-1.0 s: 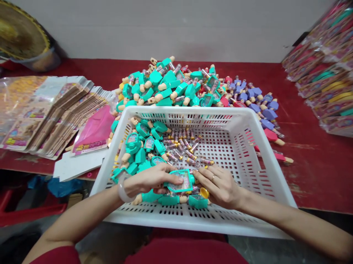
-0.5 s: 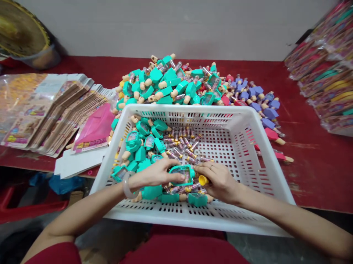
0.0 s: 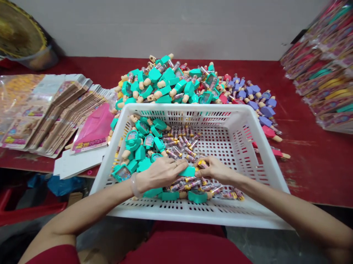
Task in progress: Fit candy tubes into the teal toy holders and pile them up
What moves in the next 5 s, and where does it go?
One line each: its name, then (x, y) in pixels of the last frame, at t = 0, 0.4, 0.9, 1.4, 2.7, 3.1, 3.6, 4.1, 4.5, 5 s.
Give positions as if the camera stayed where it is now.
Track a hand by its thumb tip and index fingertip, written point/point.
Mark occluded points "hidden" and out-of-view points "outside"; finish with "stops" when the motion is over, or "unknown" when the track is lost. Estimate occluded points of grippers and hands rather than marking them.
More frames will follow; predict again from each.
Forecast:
teal popsicle-shaped toy holder: (186, 172) (181, 170) (175, 107) (187, 97) stops
teal popsicle-shaped toy holder: hidden hidden hidden (164, 141) (193, 172) (193, 174) (196, 170) (191, 170) (194, 170) (191, 167)
clear candy tube with yellow cap: (197, 172) (195, 167) (194, 99) (188, 84) stops
clear candy tube with yellow cap: (202, 164) (200, 174) (229, 132) (213, 149) (205, 168) (205, 172) (206, 171) (205, 172) (205, 172) (203, 167)
left hand: (182, 173)/(187, 165) (185, 178)/(182, 172) (179, 120)/(174, 103) (173, 147)/(165, 145) (199, 172)/(191, 175) (198, 174)/(191, 180) (196, 180)/(198, 166) (196, 178)/(188, 177) (183, 167)/(192, 165) (188, 172)/(191, 162)
right hand: (194, 175)/(195, 172) (202, 171)/(190, 164) (215, 135)/(215, 131) (205, 149)/(217, 154) (206, 165)/(206, 168) (205, 169)/(206, 171) (207, 174)/(207, 175) (202, 162)/(202, 164) (199, 183)/(205, 182) (202, 170)/(205, 171)

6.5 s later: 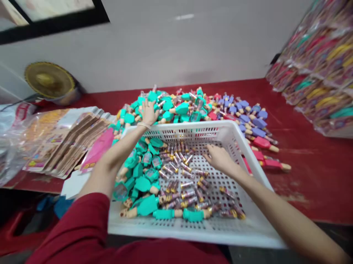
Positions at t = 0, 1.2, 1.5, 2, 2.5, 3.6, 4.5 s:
teal popsicle-shaped toy holder: (193, 215) (155, 164) (157, 161) (165, 161) (162, 165) (180, 175) (185, 184)
clear candy tube with yellow cap: (201, 173) (175, 172) (172, 169) (176, 167) (169, 172) (191, 174) (192, 183)
right hand: (205, 155)/(205, 151) (184, 170)/(189, 166) (179, 176)/(180, 167) (192, 174)/(182, 166) (188, 181)/(178, 172) (196, 175)/(197, 177) (198, 191)/(201, 191)

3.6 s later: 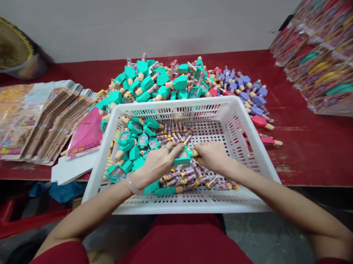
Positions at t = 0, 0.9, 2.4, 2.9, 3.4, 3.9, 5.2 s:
teal popsicle-shaped toy holder: (181, 155) (187, 163) (157, 90) stops
teal popsicle-shaped toy holder: (165, 191) (165, 191) (165, 191) (185, 162) (183, 151) (182, 166) (185, 175)
clear candy tube with yellow cap: (196, 153) (199, 164) (161, 78) stops
clear candy tube with yellow cap: hidden hidden (212, 158) (193, 151) (197, 152) (196, 163) (200, 174)
left hand: (178, 162)/(185, 148) (190, 170)/(189, 161) (174, 185)/(172, 183) (178, 160)/(175, 159) (180, 158)/(180, 152) (185, 173)/(181, 167) (189, 180)/(186, 176)
right hand: (197, 154)/(198, 155) (198, 168)/(201, 168) (213, 163)/(214, 160) (195, 158)/(194, 154) (192, 155)/(194, 154) (195, 164)/(194, 162) (198, 174)/(197, 171)

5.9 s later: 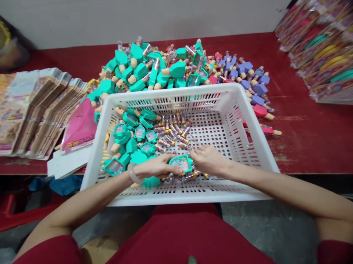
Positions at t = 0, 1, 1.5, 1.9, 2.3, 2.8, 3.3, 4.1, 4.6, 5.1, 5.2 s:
teal popsicle-shaped toy holder: (181, 164) (178, 155) (179, 150) (176, 149) (175, 69) stops
teal popsicle-shaped toy holder: (151, 181) (151, 181) (151, 181) (151, 181) (151, 181) (153, 183) (170, 149) (173, 156) (176, 157) (170, 159) (169, 163)
clear candy tube with yellow cap: hidden (194, 150) (190, 145) (188, 145) hidden hidden hidden hidden hidden hidden hidden
clear candy tube with yellow cap: hidden hidden hidden hidden (205, 174) (189, 153) (186, 144) (185, 155) (187, 156) (188, 154) (186, 159)
clear candy tube with yellow cap: hidden hidden hidden hidden hidden (185, 157) (192, 145) (190, 152) (194, 153) (196, 160) (194, 168)
left hand: (184, 171)/(182, 169) (176, 165)/(175, 158) (174, 161)/(171, 156) (174, 162)/(170, 159) (153, 76)/(155, 81) (159, 187)/(151, 179) (174, 152)/(173, 146) (175, 163)/(175, 152) (167, 158)/(176, 151) (174, 162)/(169, 168) (174, 166)/(167, 173)
right hand: (196, 160)/(194, 160) (214, 162)/(215, 158) (222, 165)/(216, 162) (211, 173)/(206, 169) (213, 176)/(213, 174) (193, 159)/(195, 161) (185, 151)/(180, 143) (182, 160)/(182, 159) (184, 160)/(184, 160) (191, 157)/(181, 149) (191, 162)/(180, 156)

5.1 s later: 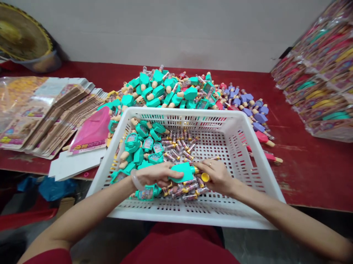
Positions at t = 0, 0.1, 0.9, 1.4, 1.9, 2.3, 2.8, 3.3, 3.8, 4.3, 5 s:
teal popsicle-shaped toy holder: (182, 172) (181, 177) (182, 177) (161, 94) (160, 77) stops
teal popsicle-shaped toy holder: hidden hidden hidden (148, 171) (158, 162) (183, 157) (179, 167) (183, 169) (187, 172) hidden hidden
clear candy tube with yellow cap: (197, 170) (195, 175) (193, 177) (161, 75) hidden hidden hidden hidden hidden hidden hidden
clear candy tube with yellow cap: (206, 177) (204, 185) (199, 172) (208, 160) (199, 145) (196, 155) (194, 166) (193, 171) (197, 174) hidden hidden
clear candy tube with yellow cap: hidden hidden hidden hidden (204, 152) (205, 161) (204, 177) (199, 167) (200, 171) (201, 160) (197, 167)
left hand: (185, 176)/(178, 182) (184, 180)/(176, 187) (174, 174)/(184, 170) (167, 114)/(161, 102) (162, 168)/(162, 157) (187, 163)/(184, 157) (184, 165)/(178, 173) (180, 173)/(184, 165) (185, 177)/(184, 171) (164, 141)/(165, 138) (194, 177)/(188, 161)
right hand: (200, 173)/(192, 164) (200, 179)/(190, 171) (190, 180)/(193, 186) (204, 159)/(210, 161) (205, 154)/(200, 145) (195, 162)/(192, 153) (197, 170)/(192, 159) (189, 173)/(188, 175) (194, 180)/(196, 180) (196, 165)/(197, 159) (197, 169)/(196, 165)

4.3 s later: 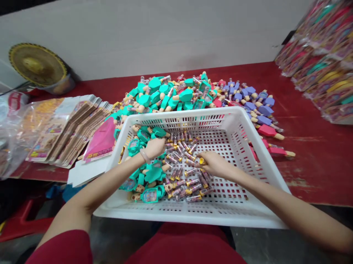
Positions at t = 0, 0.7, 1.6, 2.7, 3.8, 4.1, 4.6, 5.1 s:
teal popsicle-shaped toy holder: hidden (185, 167) (190, 176) (187, 173) (188, 186) (191, 180) (159, 103) (155, 103)
teal popsicle-shaped toy holder: hidden hidden hidden hidden (158, 176) (158, 176) (158, 176) (166, 169)
clear candy tube with yellow cap: (201, 161) (197, 168) (200, 177) (200, 173) (201, 184) (200, 183) (164, 91) hidden
left hand: (164, 144)/(165, 141) (191, 177)/(187, 162) (195, 180)/(186, 185) (193, 185)/(188, 166) (196, 185)/(190, 189) (192, 190)/(188, 179) (166, 127)/(158, 107) (172, 160)/(168, 160)
right hand: (196, 165)/(197, 159) (197, 170)/(197, 165) (198, 177)/(198, 174) (201, 176)/(200, 172) (201, 180)/(201, 180) (198, 192)/(199, 190) (211, 159)/(204, 153) (202, 162)/(201, 155)

